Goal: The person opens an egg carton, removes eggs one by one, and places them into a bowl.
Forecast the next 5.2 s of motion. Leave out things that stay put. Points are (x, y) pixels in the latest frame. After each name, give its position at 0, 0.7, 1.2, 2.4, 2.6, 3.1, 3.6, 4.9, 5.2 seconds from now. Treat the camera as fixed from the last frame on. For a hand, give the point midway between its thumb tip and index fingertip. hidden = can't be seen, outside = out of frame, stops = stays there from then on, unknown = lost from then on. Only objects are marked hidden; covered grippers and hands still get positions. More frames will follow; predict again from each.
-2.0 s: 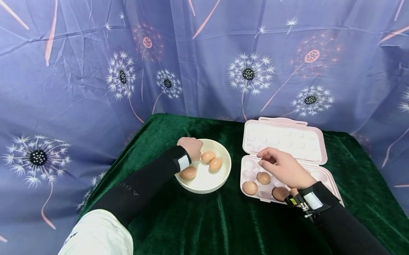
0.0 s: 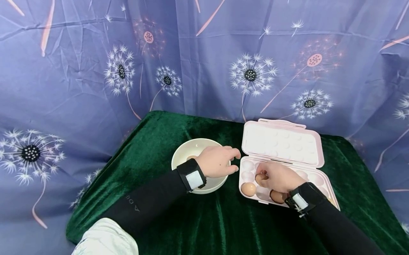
brown egg: (261, 177) (263, 176) (255, 166) (244, 162) (242, 162) (220, 166) (221, 171) (209, 181) (209, 181)
left hand: (240, 163) (243, 166) (250, 164) (251, 164) (246, 163) (221, 167) (222, 173) (234, 169) (241, 173)
right hand: (261, 180) (261, 176) (256, 167) (246, 158) (246, 157) (253, 158) (256, 159) (259, 170) (254, 183)

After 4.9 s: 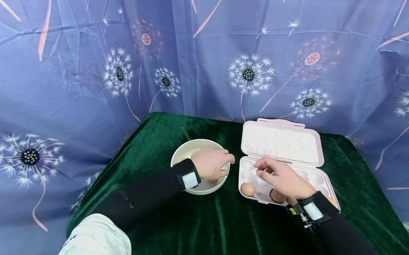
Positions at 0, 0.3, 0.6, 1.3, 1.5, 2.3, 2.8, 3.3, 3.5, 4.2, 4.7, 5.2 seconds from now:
brown egg: (248, 189) (248, 189) (247, 189) (247, 185) (247, 180) (243, 174) (241, 173) (229, 170) (223, 167) (217, 169) (216, 176) (210, 182)
left hand: (233, 169) (240, 173) (240, 175) (243, 177) (245, 177) (248, 176) (246, 175) (234, 171) (227, 167) (221, 169) (220, 176) (227, 166)
right hand: (258, 170) (253, 182) (248, 189) (248, 183) (250, 177) (246, 168) (243, 167) (245, 165) (247, 166) (250, 170) (249, 170) (261, 168)

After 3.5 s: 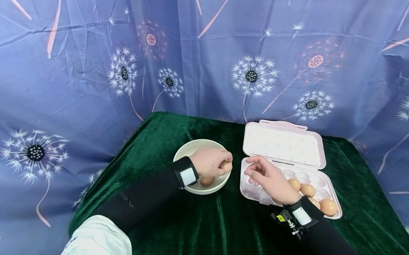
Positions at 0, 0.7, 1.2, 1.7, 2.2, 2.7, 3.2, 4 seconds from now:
brown egg: (226, 166) (220, 168) (219, 175) (216, 178) stops
brown egg: (294, 185) (294, 185) (294, 185) (293, 185) (292, 185) (292, 185) (290, 183) (273, 176)
left hand: (229, 167) (223, 169) (222, 176) (230, 166) (247, 168) (250, 173) stops
right hand: (249, 167) (252, 170) (252, 170) (263, 169) (278, 172) (290, 181) (290, 183) (274, 170)

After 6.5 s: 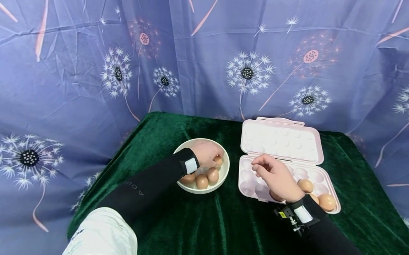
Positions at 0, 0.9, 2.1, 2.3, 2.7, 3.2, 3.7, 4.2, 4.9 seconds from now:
brown egg: (305, 186) (305, 186) (302, 183) (302, 183) (303, 182) (275, 171) (245, 166) (239, 168) (204, 161)
left hand: (218, 162) (226, 161) (242, 173) (242, 172) (242, 171) (250, 170) (250, 168) (246, 169) (209, 162)
right hand: (256, 166) (267, 168) (300, 184) (300, 184) (300, 182) (275, 169) (251, 161) (246, 164) (255, 169)

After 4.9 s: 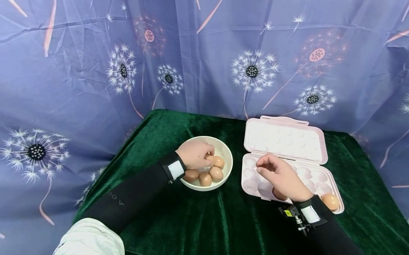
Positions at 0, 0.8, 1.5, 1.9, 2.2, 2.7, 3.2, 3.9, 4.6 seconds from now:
brown egg: (208, 159) (206, 165) hidden hidden hidden (198, 166) stops
brown egg: (280, 193) (280, 193) (280, 193) (280, 190) (280, 190) (269, 177) (252, 170) (245, 169) (226, 160)
left hand: (213, 160) (212, 168) (228, 167) (238, 171) (240, 172) (247, 175) (253, 173) (252, 171) (230, 161)
right hand: (259, 167) (275, 171) (280, 183) (278, 191) (276, 192) (268, 175) (256, 167) (250, 166) (254, 166)

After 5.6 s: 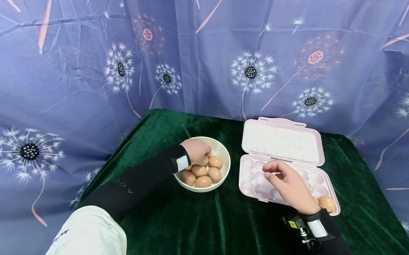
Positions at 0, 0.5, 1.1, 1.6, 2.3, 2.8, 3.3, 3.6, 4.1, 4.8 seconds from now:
brown egg: (295, 196) (295, 196) (295, 196) (294, 195) (294, 188) (267, 176) (250, 175) (249, 175) (239, 171) (214, 151)
right hand: (266, 171) (268, 172) (290, 176) (289, 190) (289, 183) (268, 173) (253, 173) (252, 173) (251, 172) (262, 174)

